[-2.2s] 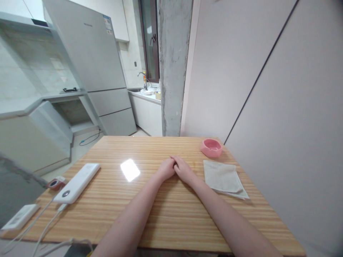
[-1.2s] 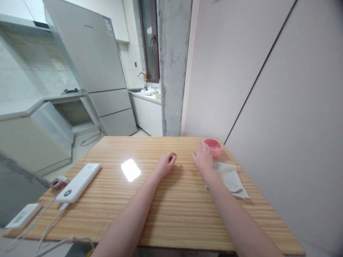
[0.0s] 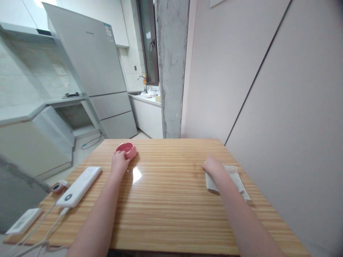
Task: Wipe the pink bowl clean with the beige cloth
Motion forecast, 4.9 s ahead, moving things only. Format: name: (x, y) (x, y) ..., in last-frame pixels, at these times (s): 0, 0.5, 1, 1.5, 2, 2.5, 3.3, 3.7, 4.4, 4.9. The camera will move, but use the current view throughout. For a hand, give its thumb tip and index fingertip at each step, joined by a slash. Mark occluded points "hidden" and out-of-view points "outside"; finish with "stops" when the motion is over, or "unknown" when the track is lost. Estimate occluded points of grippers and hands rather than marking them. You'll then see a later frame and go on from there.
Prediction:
pink bowl: (126, 151) (127, 153) (127, 153) (127, 153) (127, 153) (127, 150) (174, 157) (174, 159) stops
beige cloth: (226, 181) (185, 181) (117, 183) (106, 184) (106, 184) (106, 184) (106, 184) (106, 184) (144, 192) (190, 146)
left hand: (132, 156)/(128, 155) (161, 164)/(156, 152) (109, 174)/(109, 163) (178, 163)/(179, 162) (181, 168)/(181, 166) (137, 149)/(131, 148) (180, 168)/(180, 164) (150, 158)/(152, 151) (144, 180)/(142, 176) (167, 148)/(164, 145)
right hand: (205, 164)/(204, 161) (176, 165)/(179, 164) (178, 162)/(178, 160) (181, 155)/(176, 154) (176, 160)/(172, 162) (180, 157)/(174, 160) (178, 158)/(177, 155) (178, 158)/(177, 158) (174, 163)/(175, 151) (194, 151)/(191, 152)

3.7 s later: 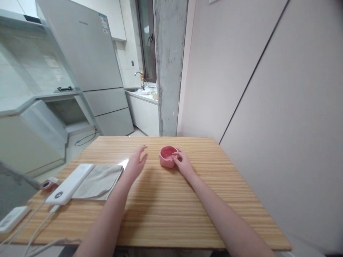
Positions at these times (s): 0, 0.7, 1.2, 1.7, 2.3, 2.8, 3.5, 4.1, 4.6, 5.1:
pink bowl: (169, 156) (170, 157) (169, 158) (167, 155) (165, 150) (171, 150) (165, 150) stops
beige cloth: (99, 181) (137, 189) (185, 144) (170, 154) (170, 158) (176, 157) (170, 159) stops
left hand: (145, 156)/(148, 149) (138, 178)/(137, 173) (162, 146)/(159, 142) unknown
right hand: (173, 156)/(172, 156) (169, 161)/(170, 149) (189, 149)/(186, 150) (171, 165)/(168, 162) (168, 165)/(163, 158) (169, 163)/(165, 153) (168, 166)/(164, 160) (168, 166)/(162, 158) (168, 164)/(163, 158) (170, 163)/(164, 158)

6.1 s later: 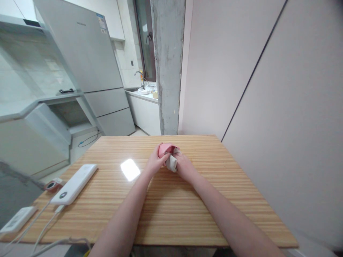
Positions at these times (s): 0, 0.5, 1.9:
beige cloth: (172, 161) (172, 158) (177, 153)
left hand: (170, 152)/(164, 144) (165, 150)/(164, 146) (164, 146)/(169, 144)
right hand: (171, 162)/(166, 158) (168, 165)/(166, 160) (178, 164)/(172, 158)

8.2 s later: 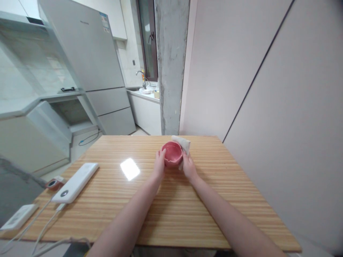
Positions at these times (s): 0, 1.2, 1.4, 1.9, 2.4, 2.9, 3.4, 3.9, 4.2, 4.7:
pink bowl: (173, 154) (169, 147) (178, 152) (178, 155) (177, 152) (177, 156) (174, 154) (172, 154) (168, 153) (169, 154)
beige cloth: (183, 145) (180, 146) (191, 147) (187, 144) (190, 143) (187, 144) (187, 152) (184, 154) (181, 155) (180, 157)
right hand: (184, 151)/(179, 147) (178, 157)/(181, 145) (187, 150)/(190, 144) (183, 150)/(182, 147) (183, 150)/(181, 146) (187, 149)/(186, 147) (183, 149)/(182, 149) (186, 148)/(179, 149) (182, 149)/(177, 149) (181, 150)/(175, 150)

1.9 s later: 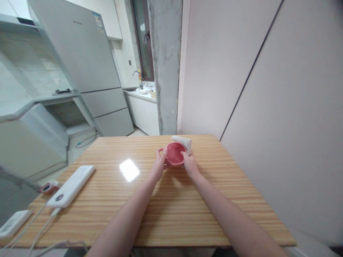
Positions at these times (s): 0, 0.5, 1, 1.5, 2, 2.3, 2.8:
pink bowl: (175, 154) (174, 152) (174, 156) (171, 154) (170, 154) (165, 153) (166, 154)
beige cloth: (184, 143) (187, 142) (184, 143) (184, 151) (181, 154) (178, 154) (177, 156)
right hand: (180, 150)/(180, 147) (179, 149)/(178, 146) (184, 148)/(183, 146) (180, 148)/(180, 149) (183, 147)/(176, 148) (179, 149)/(174, 149) (179, 149)/(172, 149)

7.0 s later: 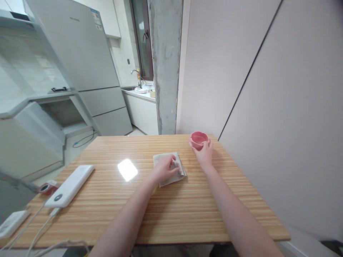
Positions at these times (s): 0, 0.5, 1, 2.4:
pink bowl: (199, 141) (209, 144) stops
beige cloth: (169, 168) (168, 166) (167, 161) (169, 156)
left hand: (179, 167)/(176, 161) (178, 175)/(178, 174) (146, 144)/(147, 146) unknown
right hand: (192, 146)/(199, 144) (201, 147)/(211, 143) unknown

